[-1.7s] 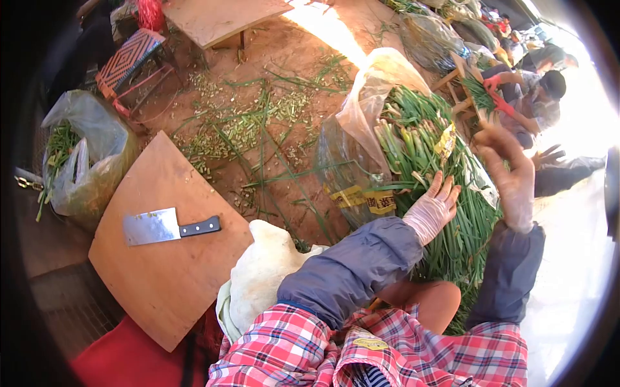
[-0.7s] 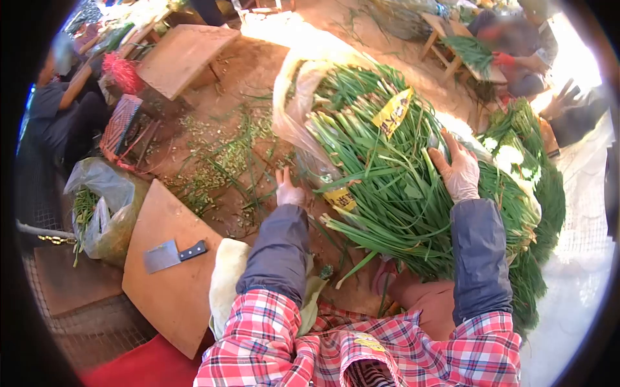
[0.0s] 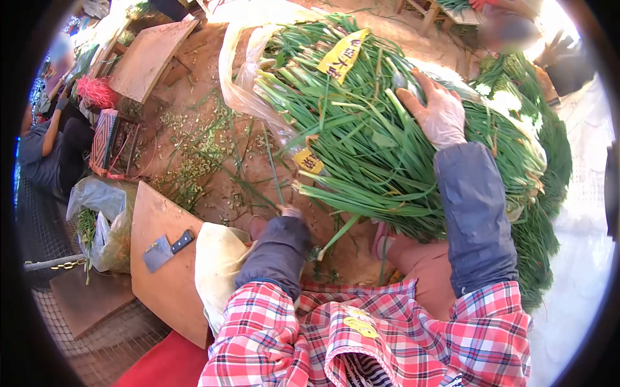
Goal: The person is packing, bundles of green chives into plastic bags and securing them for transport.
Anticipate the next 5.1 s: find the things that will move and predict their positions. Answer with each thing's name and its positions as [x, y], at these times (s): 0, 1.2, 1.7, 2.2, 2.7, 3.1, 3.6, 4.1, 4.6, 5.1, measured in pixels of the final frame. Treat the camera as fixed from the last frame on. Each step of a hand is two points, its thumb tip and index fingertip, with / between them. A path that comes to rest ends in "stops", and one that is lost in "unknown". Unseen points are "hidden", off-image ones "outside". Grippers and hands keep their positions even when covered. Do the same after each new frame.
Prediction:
large clear plastic bag of chives with yellow tape: [378, 131] [388, 110] [379, 110] [381, 112] [394, 109] [388, 109] [379, 112] [388, 102] [394, 97] [392, 107]
left hand: [298, 217]/[294, 209] [415, 114]/[402, 113] [282, 134]/[277, 129] [288, 152]/[292, 149] [284, 156]/[286, 152] [286, 158]/[289, 154] [229, 195]/[232, 178] unknown
right hand: [399, 95]/[418, 73] [408, 176]/[422, 100] [432, 117]/[428, 68] [436, 122]/[423, 63] [472, 151]/[494, 79] [447, 208]/[482, 110] [521, 105]/[541, 79] [523, 140]/[535, 132] [521, 149]/[533, 136] [529, 145]/[538, 135]

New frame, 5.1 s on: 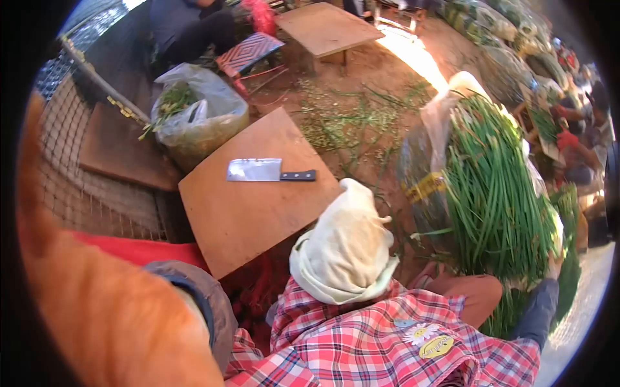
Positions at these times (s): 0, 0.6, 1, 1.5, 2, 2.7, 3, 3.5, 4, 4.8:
cleaver with black handle: [269, 171] [269, 171] [269, 171] [269, 171] [269, 171] [269, 171] [269, 163] [309, 100] [226, 188] [230, 181]
red plastic string: hidden hidden hidden hidden hidden [222, 221] [258, 202] [264, 179] [269, 148] [284, 163]
large clear plastic bag of chives with yellow tape: [475, 189] [477, 186] [479, 188] [480, 173] stops
left hand: [175, 376]/[51, 282] [257, 289]/[256, 289] [261, 250]/[263, 248] [269, 241]/[271, 240] [263, 270]/[266, 269] [219, 221]/[219, 216] [255, 203]/[256, 199] [267, 196]/[271, 191] [293, 211]/[292, 193] [285, 223]/[286, 204]
right hand: [553, 250]/[561, 248] [561, 257]/[569, 254] [555, 268]/[561, 265] [547, 256]/[553, 252] [546, 257]/[550, 252] [359, 133]/[354, 110] [298, 169]/[295, 155] [328, 125]/[330, 118] [249, 179]/[245, 175] [457, 199]/[457, 181]

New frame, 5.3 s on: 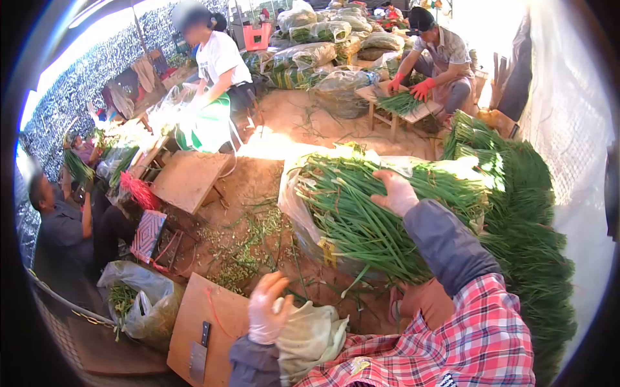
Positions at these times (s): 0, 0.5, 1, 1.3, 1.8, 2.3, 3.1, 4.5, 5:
large clear plastic bag of chives with yellow tape: [378, 208] [375, 208] [373, 219] [374, 213] [373, 218] [369, 224] [373, 218] [374, 205] [373, 196]
left hand: [290, 299]/[287, 282] [334, 201]/[326, 183] [325, 240]/[317, 221] [334, 220]/[324, 199] [327, 226]/[321, 207] [322, 239]/[317, 221] [327, 234]/[322, 213] [334, 222]/[310, 220] [328, 219]/[309, 216]
right hand: [375, 197]/[378, 174] [383, 192]/[395, 170] [409, 182]/[416, 174] [451, 193]/[460, 192] [453, 204]/[464, 203] [454, 206]/[465, 203] [454, 194]/[460, 183] [351, 213]/[363, 166] [352, 215]/[363, 169]

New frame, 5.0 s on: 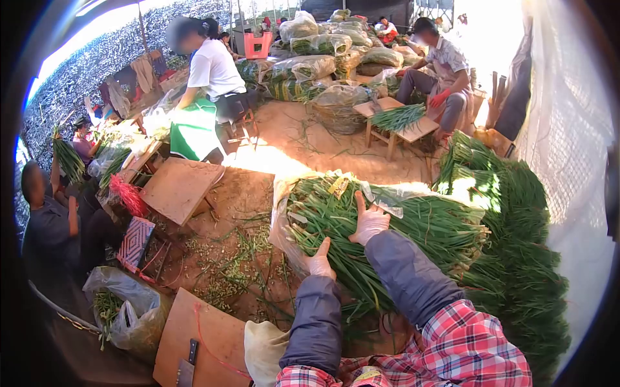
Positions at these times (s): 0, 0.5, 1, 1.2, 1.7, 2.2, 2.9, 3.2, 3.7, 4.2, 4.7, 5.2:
large bunch of green chives: [344, 252] [344, 252] [340, 247] [346, 238] [372, 210] [403, 200] [507, 221] [489, 228] [366, 301] [374, 345] [347, 341] [282, 315]
large clear plastic bag of chives with yellow tape: [378, 227] [378, 227] [378, 227] [378, 227] [378, 227] [363, 223] [380, 230] [375, 232] [369, 233] stops
left hand: [324, 242]/[303, 238] [330, 234]/[315, 227] [307, 231]/[299, 228] [309, 219]/[298, 215] [309, 211]/[295, 204] [346, 197]/[323, 172] [353, 216]/[344, 199] [342, 222]/[337, 201] [375, 366]/[368, 329] [351, 335]/[368, 335] [359, 347]/[365, 347] [296, 348]/[300, 343]
right hand: [350, 240]/[363, 192] [360, 230]/[361, 195] [357, 241]/[369, 195] [356, 239]/[369, 193] [381, 216]/[377, 189] [405, 214]/[394, 198] [515, 241]/[482, 221] [494, 246]/[462, 242] [391, 326]/[369, 313] [363, 352]/[369, 351] [359, 369]/[361, 359] [352, 320]/[350, 313]

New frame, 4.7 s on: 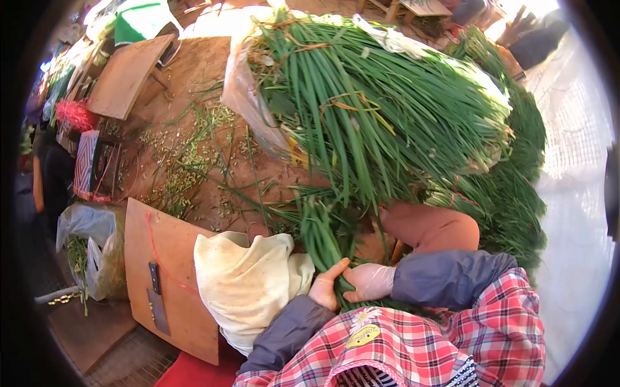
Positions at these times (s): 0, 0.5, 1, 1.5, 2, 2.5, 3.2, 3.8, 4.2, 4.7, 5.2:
large bunch of green chives: [329, 253] [236, 228] [211, 180] [207, 177] [187, 232] [275, 294] [282, 298] [285, 253] [237, 294] [232, 292] [246, 294]
small handful of loose chives: [305, 208] [305, 208] [297, 198] [297, 197] [287, 207] hidden hidden hidden hidden hidden hidden
left hand: [344, 262]/[352, 262] [260, 285]/[266, 271] [230, 242]/[235, 231] [232, 235]/[237, 228] [236, 296]/[237, 269] [307, 356]/[296, 319] outside/[252, 329] [306, 319]/[298, 286] [258, 360]/[251, 336] [259, 373]/[249, 346] [254, 359]/[246, 336]
right hand: [345, 298]/[346, 279] [332, 214]/[329, 204] [311, 200]/[315, 189] [307, 212]/[313, 205] [286, 227]/[281, 220] [374, 317]/[245, 278] [298, 304]/[252, 257] [268, 277]/[255, 251] [352, 373]/[323, 285] [263, 279]/[245, 246] [287, 235]/[284, 220]

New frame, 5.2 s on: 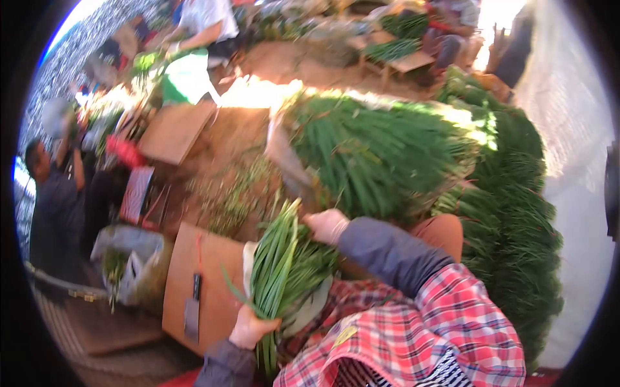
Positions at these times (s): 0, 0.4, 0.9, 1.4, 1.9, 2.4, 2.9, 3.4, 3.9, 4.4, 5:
large bunch of green chives: [281, 271] [271, 273] [265, 275] [269, 276] [273, 274] [255, 264] [245, 261] [228, 261] [260, 257] [274, 269] [278, 269]
left hand: [280, 321]/[277, 301] [268, 329]/[267, 313] [274, 322]/[274, 312] [276, 321]/[276, 312] [276, 324]/[274, 309] [259, 318]/[258, 303] [254, 317]/[250, 296] [242, 324]/[239, 312] [266, 311]/[265, 298] [275, 321]/[273, 309] [280, 318]/[270, 298]
right hand: [312, 234]/[310, 225] [355, 226]/[353, 214] [304, 269]/[289, 257] [290, 235]/[288, 233] [303, 245]/[303, 236] [325, 190]/[325, 188] [367, 269]/[364, 264] [277, 242]/[276, 237] [317, 236]/[315, 219] [354, 202]/[350, 201] [301, 261]/[298, 245]

